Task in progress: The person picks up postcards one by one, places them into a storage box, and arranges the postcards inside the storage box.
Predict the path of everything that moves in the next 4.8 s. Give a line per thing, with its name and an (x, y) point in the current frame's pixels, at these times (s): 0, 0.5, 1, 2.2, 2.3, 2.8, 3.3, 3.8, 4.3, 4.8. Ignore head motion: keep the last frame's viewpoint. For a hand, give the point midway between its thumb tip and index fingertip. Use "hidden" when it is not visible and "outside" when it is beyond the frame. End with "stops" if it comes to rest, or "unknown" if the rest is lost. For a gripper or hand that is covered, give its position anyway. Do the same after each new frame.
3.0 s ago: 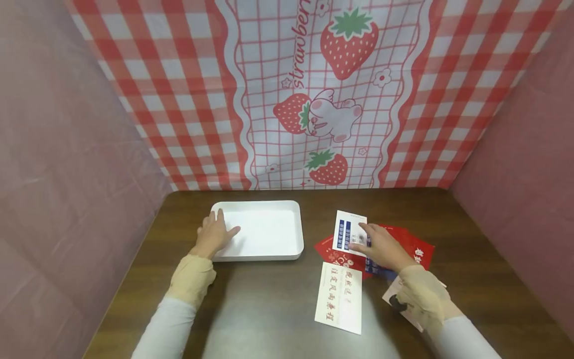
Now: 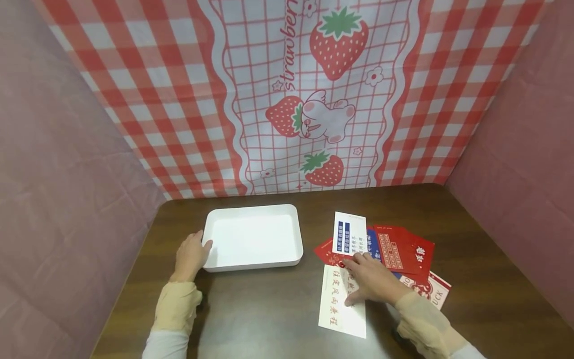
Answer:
white plastic storage tray: (253, 237) (252, 238) (252, 238) (252, 237) (254, 237) (260, 238) (269, 238) stops
cream postcard with red calligraphy: (343, 300) (343, 300) (343, 301) (340, 297) (338, 288) (327, 239) (319, 220) (295, 219) (274, 230) (272, 240)
left hand: (212, 235) (210, 237) (209, 236) (210, 236) (211, 236) (217, 237) (226, 237) stops
right hand: (347, 281) (348, 283) (348, 283) (357, 270) (358, 263) (356, 231) (350, 219) (324, 218) (302, 228) (298, 236)

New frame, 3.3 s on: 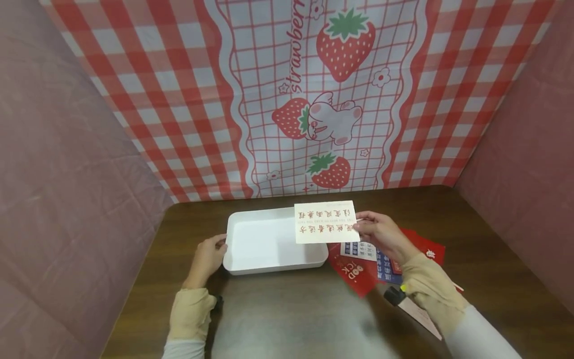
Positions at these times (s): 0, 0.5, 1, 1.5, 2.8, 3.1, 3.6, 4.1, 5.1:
cream postcard with red calligraphy: (326, 222) (302, 221) (281, 233) (279, 243) (273, 249) stops
right hand: (357, 221) (332, 221) (309, 230) (305, 238) (311, 230) (319, 225) (331, 226) (337, 231) (352, 236)

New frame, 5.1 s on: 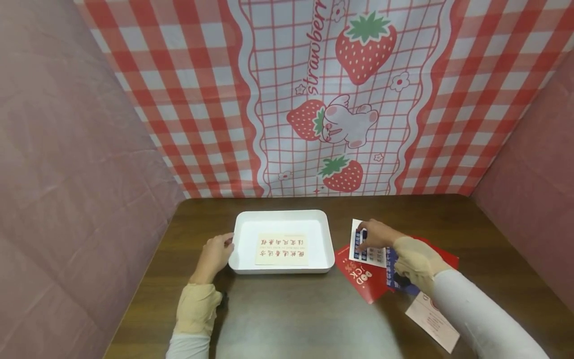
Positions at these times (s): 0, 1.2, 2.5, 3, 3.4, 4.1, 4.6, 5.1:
right hand: (362, 240) (370, 233) (367, 235) (370, 232) (365, 237) (371, 232) (370, 233) (379, 238)

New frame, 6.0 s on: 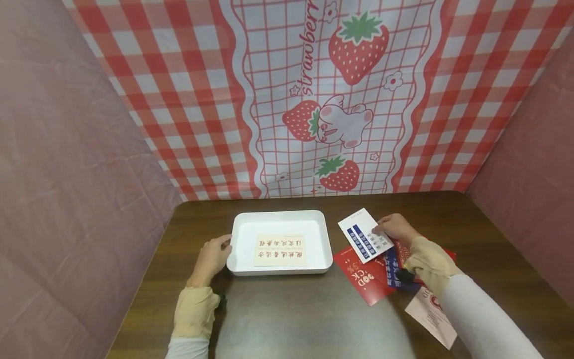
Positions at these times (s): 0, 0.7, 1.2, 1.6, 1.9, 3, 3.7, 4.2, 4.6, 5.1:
white postcard with blue stripes: (365, 235) (367, 228) (364, 223) (360, 221) (353, 218) (326, 224) (304, 234) (293, 240) (287, 245) (284, 248)
right hand: (378, 229) (380, 218) (381, 211) (377, 206) (371, 202) (343, 209) (321, 217) (310, 221) (300, 226) (305, 228)

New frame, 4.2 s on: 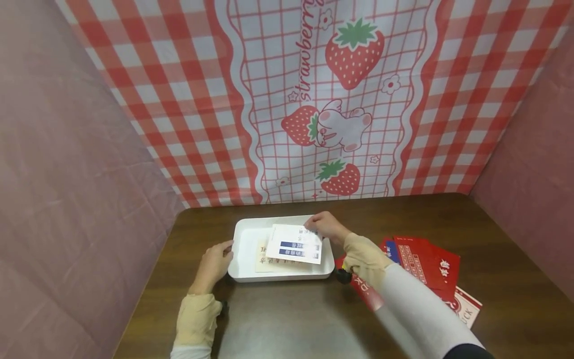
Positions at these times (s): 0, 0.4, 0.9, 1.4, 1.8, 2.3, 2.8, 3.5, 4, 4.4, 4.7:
white postcard with blue stripes: (294, 244) (288, 249) stops
right hand: (310, 225) (301, 231) (306, 232) (310, 230) (316, 224) (325, 221) (338, 222) (348, 225) (358, 227) (366, 229) (371, 229)

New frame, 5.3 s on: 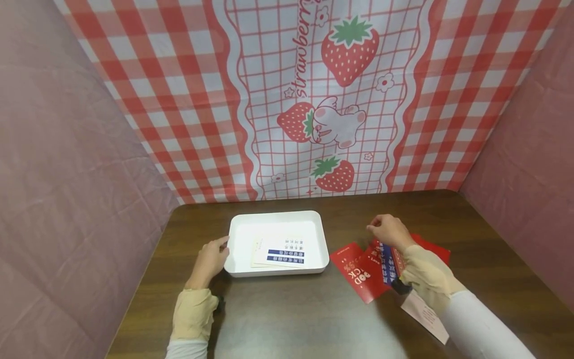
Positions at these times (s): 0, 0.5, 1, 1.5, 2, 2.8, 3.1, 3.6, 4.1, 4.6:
red postcard with framed text: (403, 257) (403, 257) (403, 257) (403, 257) (403, 257) (405, 255) (402, 255) (397, 250) stops
right hand: (374, 228) (385, 232) (397, 238) (405, 245) (413, 252) (414, 257) (416, 257) (416, 256) (419, 254) (421, 249)

